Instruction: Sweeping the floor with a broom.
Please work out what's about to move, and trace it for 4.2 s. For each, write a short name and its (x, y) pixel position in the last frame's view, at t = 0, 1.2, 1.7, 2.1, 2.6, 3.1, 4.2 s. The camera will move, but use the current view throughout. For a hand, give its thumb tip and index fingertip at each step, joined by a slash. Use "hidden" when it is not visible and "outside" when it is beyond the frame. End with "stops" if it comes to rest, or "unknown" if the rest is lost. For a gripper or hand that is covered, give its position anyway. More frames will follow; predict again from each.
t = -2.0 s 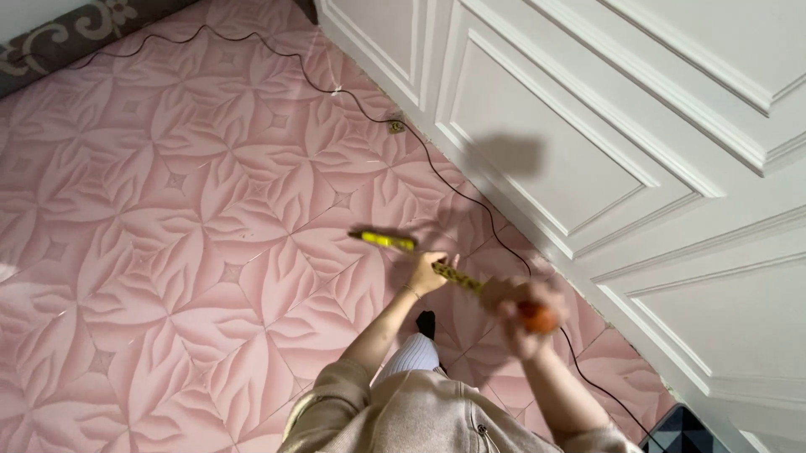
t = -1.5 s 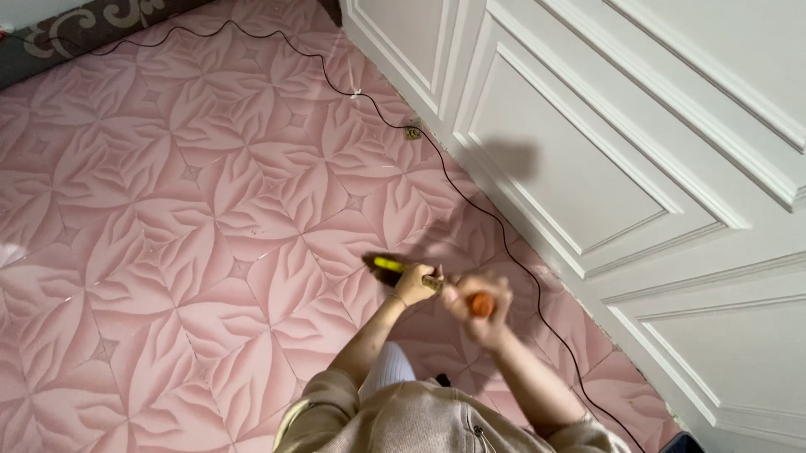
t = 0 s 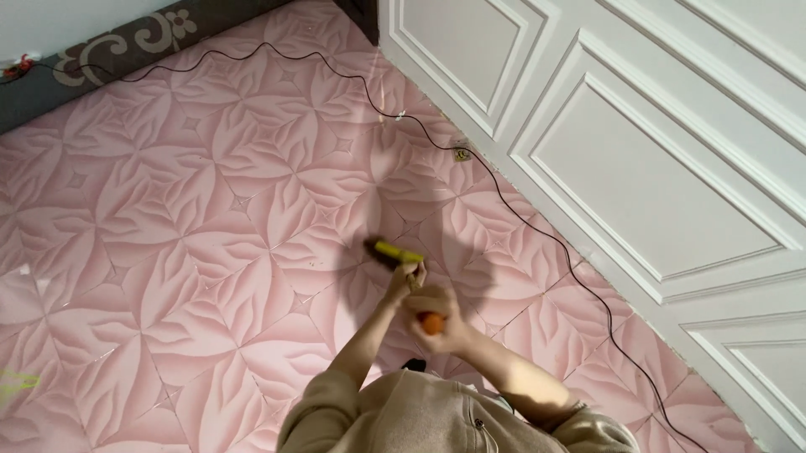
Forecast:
yellow broom with orange handle tip: (412, 279) (427, 250) (506, 255) (539, 279) (478, 251) (470, 256) (321, 168)
left hand: (423, 267)/(421, 279) (449, 250)/(443, 254) (526, 263)/(525, 269) (550, 292)/(549, 294) (492, 249)/(483, 254) (490, 250)/(478, 264) (349, 183)/(350, 177)
right hand: (410, 316)/(410, 316) (404, 281)/(413, 288) (613, 244)/(602, 272) (626, 221)/(623, 248) (496, 297)/(494, 307) (525, 221)/(535, 239) (353, 67)/(353, 83)

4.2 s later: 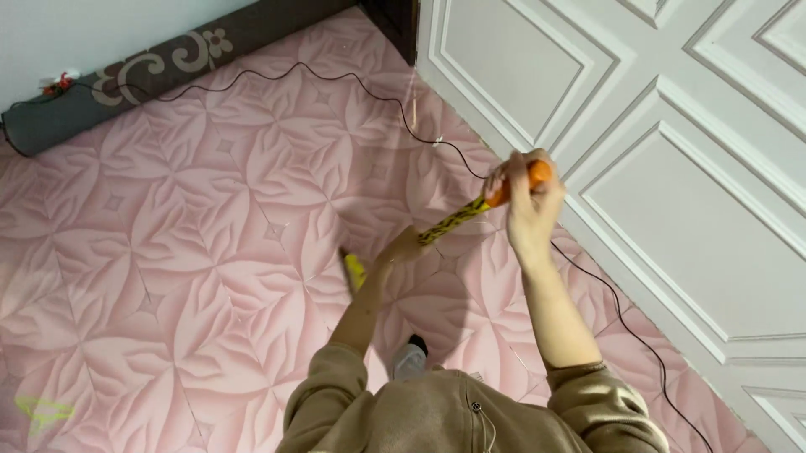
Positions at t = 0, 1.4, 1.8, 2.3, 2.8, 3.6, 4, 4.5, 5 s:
yellow broom with orange handle tip: (423, 239) (427, 211) (417, 226) (445, 223) (412, 229) (426, 229) (411, 234) (432, 246) (467, 326)
left hand: (434, 238)/(433, 230) (450, 225)/(453, 226) (442, 230)/(432, 233) (468, 242)/(458, 247) (434, 229)/(429, 233) (451, 240)/(438, 245) (433, 236)/(424, 240) (457, 249)/(445, 257) (495, 325)/(473, 328)
right hand: (513, 157)/(509, 176) (430, 145)/(437, 162) (387, 262)/(392, 272) (490, 125)/(495, 162) (401, 255)/(409, 269) (445, 136)/(453, 164) (405, 248)/(410, 261) (457, 283)/(457, 299) (481, 328)/(484, 353)

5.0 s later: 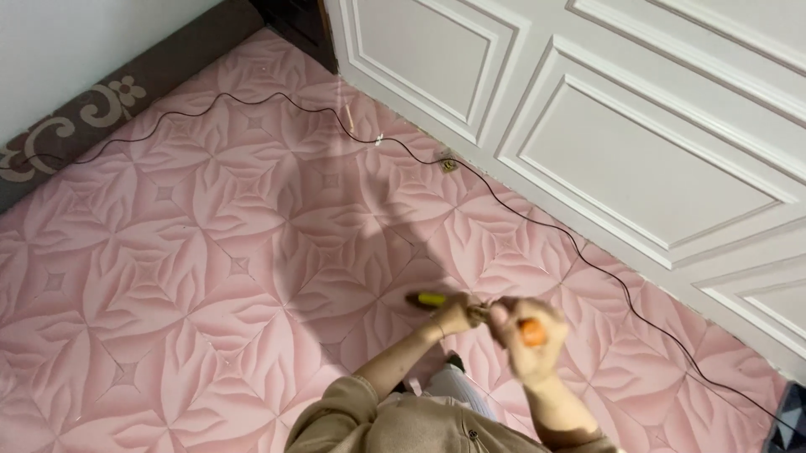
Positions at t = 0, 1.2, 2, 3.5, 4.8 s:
yellow broom with orange handle tip: (474, 312) (704, 343) (556, 302) (531, 306) (565, 314)
left hand: (494, 305)/(473, 314) (681, 337)/(684, 332) (546, 291)/(537, 297) (527, 300)/(515, 301) (559, 297)/(550, 308)
right hand: (498, 306)/(507, 330) outside (645, 372)/(649, 376) (614, 369)/(610, 376) (647, 363)/(650, 381)

